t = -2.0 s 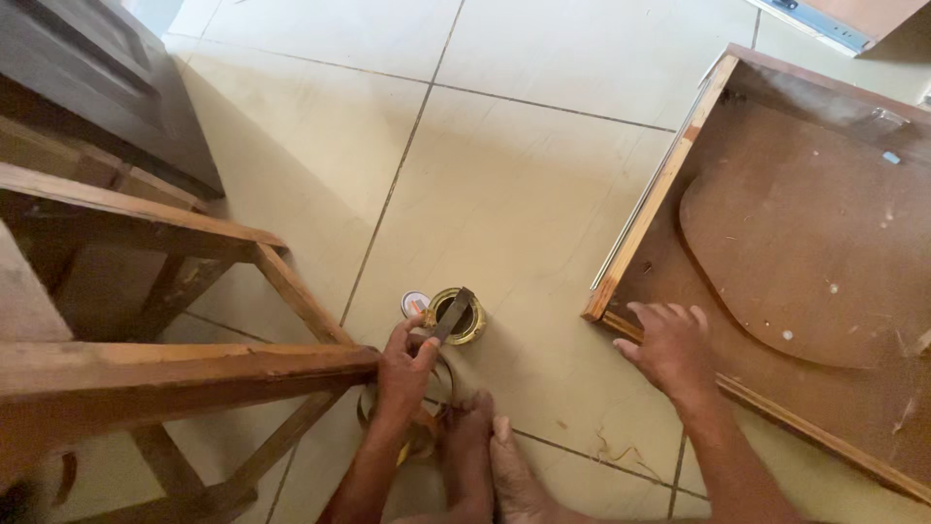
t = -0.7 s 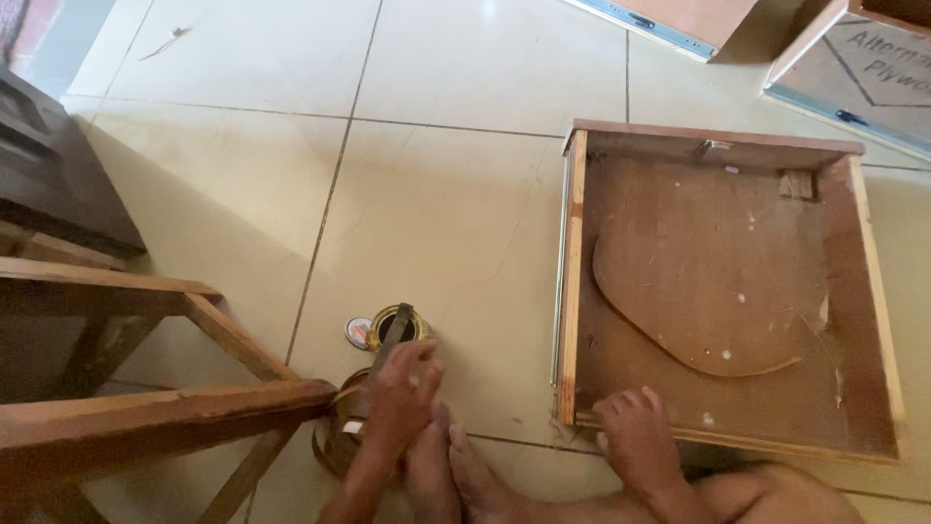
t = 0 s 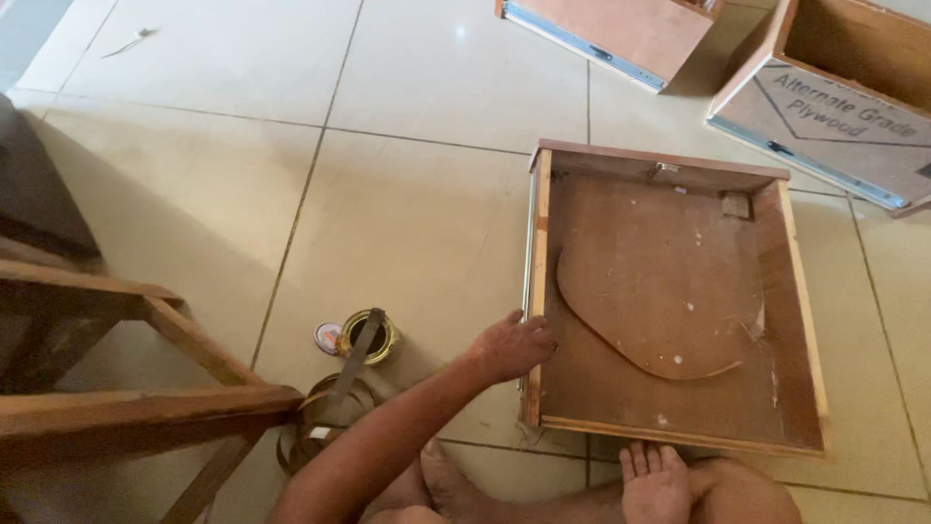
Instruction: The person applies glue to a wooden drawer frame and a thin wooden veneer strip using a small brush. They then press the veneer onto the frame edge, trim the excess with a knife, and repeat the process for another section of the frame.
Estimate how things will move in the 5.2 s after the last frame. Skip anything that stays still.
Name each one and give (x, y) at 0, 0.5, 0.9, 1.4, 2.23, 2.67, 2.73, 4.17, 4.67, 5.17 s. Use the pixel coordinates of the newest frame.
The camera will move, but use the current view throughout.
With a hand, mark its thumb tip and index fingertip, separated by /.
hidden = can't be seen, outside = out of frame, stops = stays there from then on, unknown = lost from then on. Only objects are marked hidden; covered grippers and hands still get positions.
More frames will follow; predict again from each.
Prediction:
wooden drawer: (666, 291) (664, 295) (631, 283) (586, 261) (603, 265) (592, 251) (593, 250) (642, 288) stops
left hand: (530, 361)/(542, 358) (532, 369)/(527, 371) (522, 394)/(516, 393) (544, 405)/(555, 406) (532, 384)/(535, 362) (536, 388)/(541, 364) (538, 388)/(542, 365) (506, 460)/(502, 450) (486, 483)/(482, 471) (490, 483)/(485, 469)
right hand: (674, 454)/(658, 445) (686, 460)/(661, 447) (694, 450)/(679, 430) (700, 390)/(677, 383) (679, 443)/(645, 412) (685, 432)/(651, 398) (689, 430)/(654, 398) (647, 373)/(634, 370) outside/(587, 508) outside/(607, 522)

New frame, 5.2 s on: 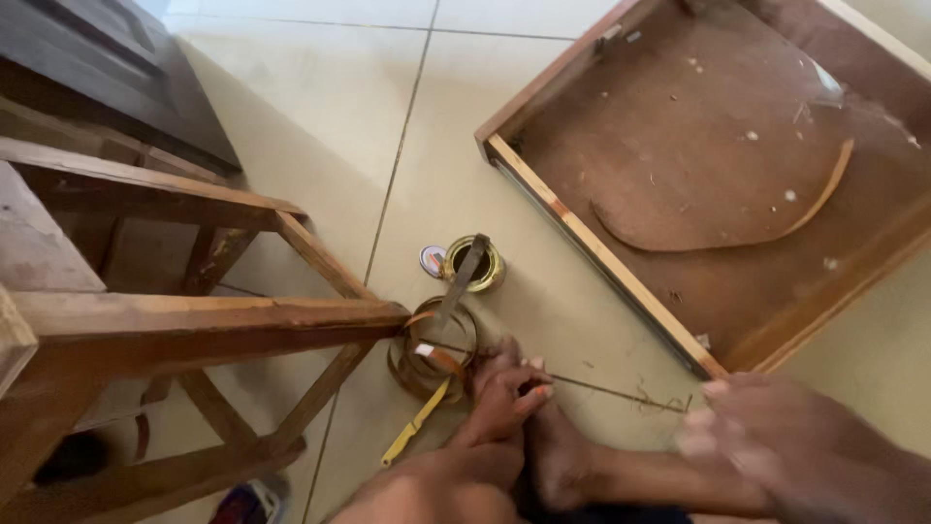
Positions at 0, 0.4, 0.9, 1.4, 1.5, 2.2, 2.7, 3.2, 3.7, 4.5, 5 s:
coiled veneer strip with white tape: (433, 349) (433, 349) (433, 349) (432, 355) (433, 355) (506, 397) (547, 421) (560, 406) (577, 407) (586, 389) (580, 380)
left hand: (542, 394)/(539, 382) (529, 415)/(525, 399) (499, 401)/(497, 398) (460, 388)/(450, 381) (460, 392)/(454, 384) (516, 424)/(540, 411) (507, 450)/(529, 418) (501, 411)/(513, 386) (488, 403)/(489, 380) (515, 401)/(515, 373) (524, 397)/(526, 379)
right hand: (688, 440)/(648, 432) (579, 443)/(570, 422) (577, 433)/(571, 416) (568, 433)/(561, 416) (562, 431)/(556, 414) (572, 435)/(558, 412) (589, 457)/(582, 460) (643, 435)/(626, 431) (662, 454)/(641, 459) (696, 427)/(668, 424) (717, 432)/(683, 378)

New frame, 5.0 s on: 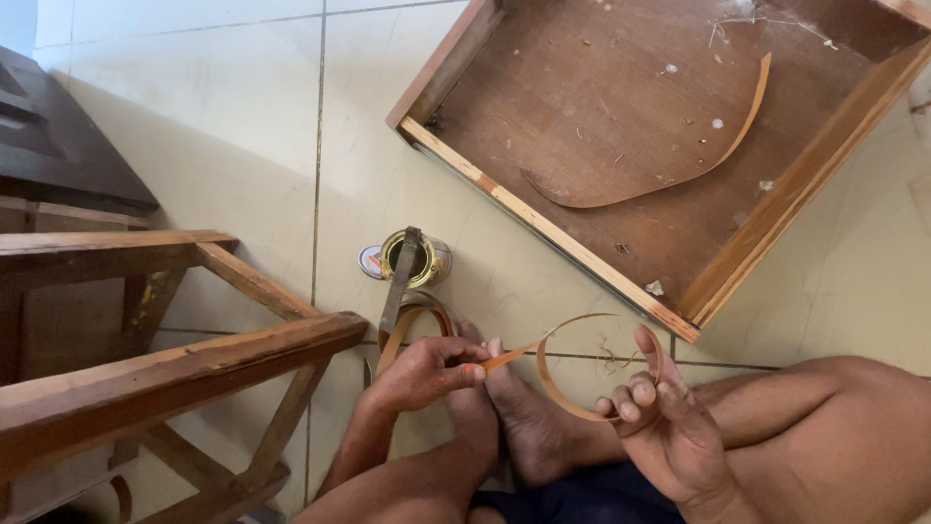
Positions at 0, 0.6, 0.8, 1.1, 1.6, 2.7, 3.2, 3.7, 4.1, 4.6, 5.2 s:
coiled veneer strip with white tape: (509, 357) (502, 388) (502, 396) (466, 356) (494, 353) (426, 377) (445, 432) (509, 366) (524, 384) (452, 369) (478, 402)
left hand: (482, 376)/(486, 357) (445, 377)/(450, 369) (445, 365)/(430, 349) (454, 379)/(443, 374) (473, 414)/(467, 402) (352, 439)/(364, 391) (476, 350)/(456, 347) (494, 413)/(500, 379) (478, 397)/(490, 378) (488, 380)/(480, 393) (472, 412)/(474, 411)
right hand: (668, 387)/(636, 335) (737, 378)/(707, 357) (696, 410)/(672, 391) (567, 413)/(554, 406) (569, 351)/(571, 325) (633, 321)/(633, 319) (590, 331)/(590, 314) (553, 361)/(546, 348) (601, 368)/(601, 367) (561, 372)/(553, 329) (527, 417)/(505, 381)

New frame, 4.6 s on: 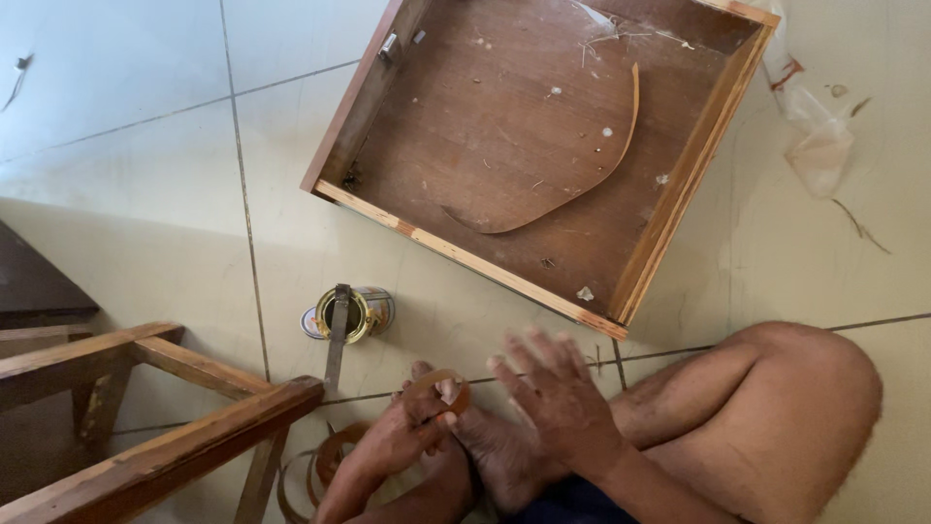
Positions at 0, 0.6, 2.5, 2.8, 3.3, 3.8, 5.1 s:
coiled veneer strip with white tape: (415, 415) (439, 446) (359, 353) (417, 298) (289, 273) (238, 186) (354, 182)
left hand: (451, 421)/(446, 435) (434, 456)/(439, 454) (372, 385)/(370, 394) (355, 353)/(348, 366) (267, 211)/(253, 215) (194, 145)/(186, 153) (326, 178)/(317, 177)
right hand: (517, 401)/(498, 360) (490, 452)/(462, 419) unknown

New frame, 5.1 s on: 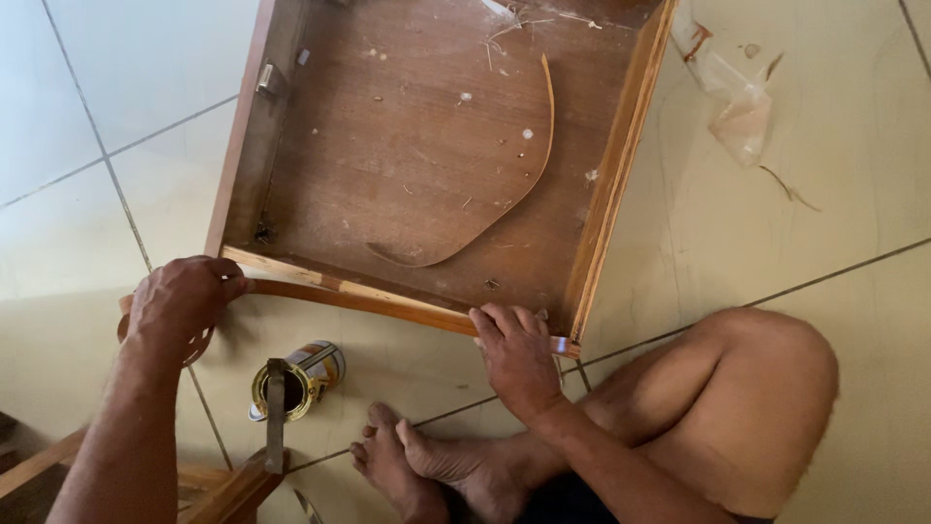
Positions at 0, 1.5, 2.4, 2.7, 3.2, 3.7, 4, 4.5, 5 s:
wooden drawer: (444, 131) (444, 131) (444, 131) (444, 131) (444, 131) (444, 131) (444, 131) (444, 131) (470, 171)
coiled veneer strip with white tape: (276, 291) (272, 283) (265, 282) (262, 276) (176, 315) (160, 310) (156, 319) (163, 328) (210, 316)
left hand: (246, 284)/(237, 281) (247, 276)/(235, 271) (246, 276)/(237, 271) (243, 277)/(231, 272) (277, 271)/(269, 271) (262, 263)/(257, 261) (253, 262)/(245, 260) (249, 263)/(246, 260) (299, 290)/(287, 284)
right hand: (476, 346)/(473, 310) (473, 341)/(476, 308) (475, 343)/(476, 309) (475, 342)/(476, 309) (495, 351)/(494, 319) (502, 356)/(501, 325) (509, 356)/(507, 327) (510, 360)/(506, 331) (597, 347)/(588, 319)

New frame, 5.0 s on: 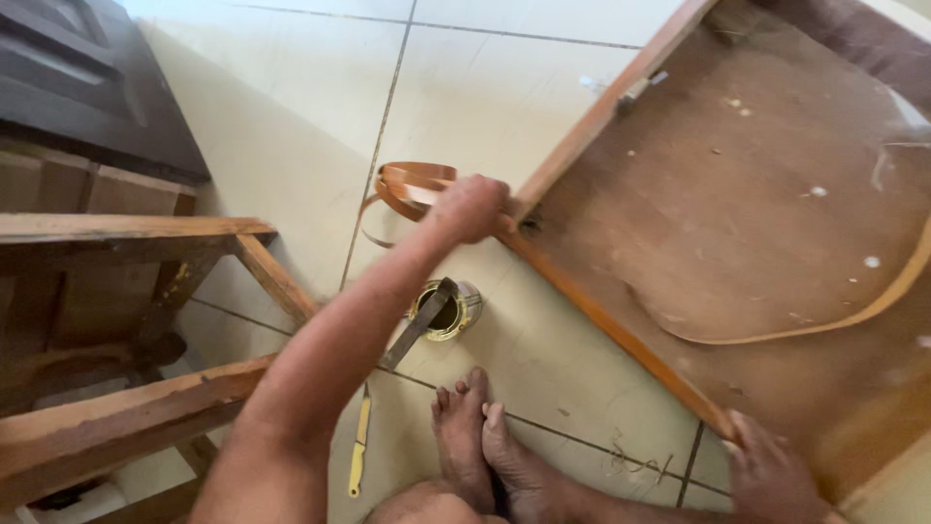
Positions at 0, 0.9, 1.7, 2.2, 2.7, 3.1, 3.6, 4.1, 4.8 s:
wooden drawer: (778, 226) (712, 266) stops
coiled veneer strip with white tape: (410, 196) (429, 215) (428, 197) (385, 219) (386, 238) (398, 234) stops
yellow-handled knife: (359, 444) hidden hidden (309, 466) (342, 493) (463, 326) (469, 309) (476, 299) (480, 294)
left hand: (508, 225)/(498, 211) (540, 240)/(528, 221) (482, 290)/(475, 260) (367, 497)/(354, 487) (361, 508)/(350, 492) (469, 345)/(467, 326) (468, 329)/(468, 316) (472, 319)/(472, 317) (474, 317)/(475, 309)
right hand: (733, 447)/(739, 415) (589, 305)/(603, 271) (551, 260)/(561, 244) (509, 291)/(511, 282) (498, 294)/(510, 276) (509, 290)/(518, 272) stops

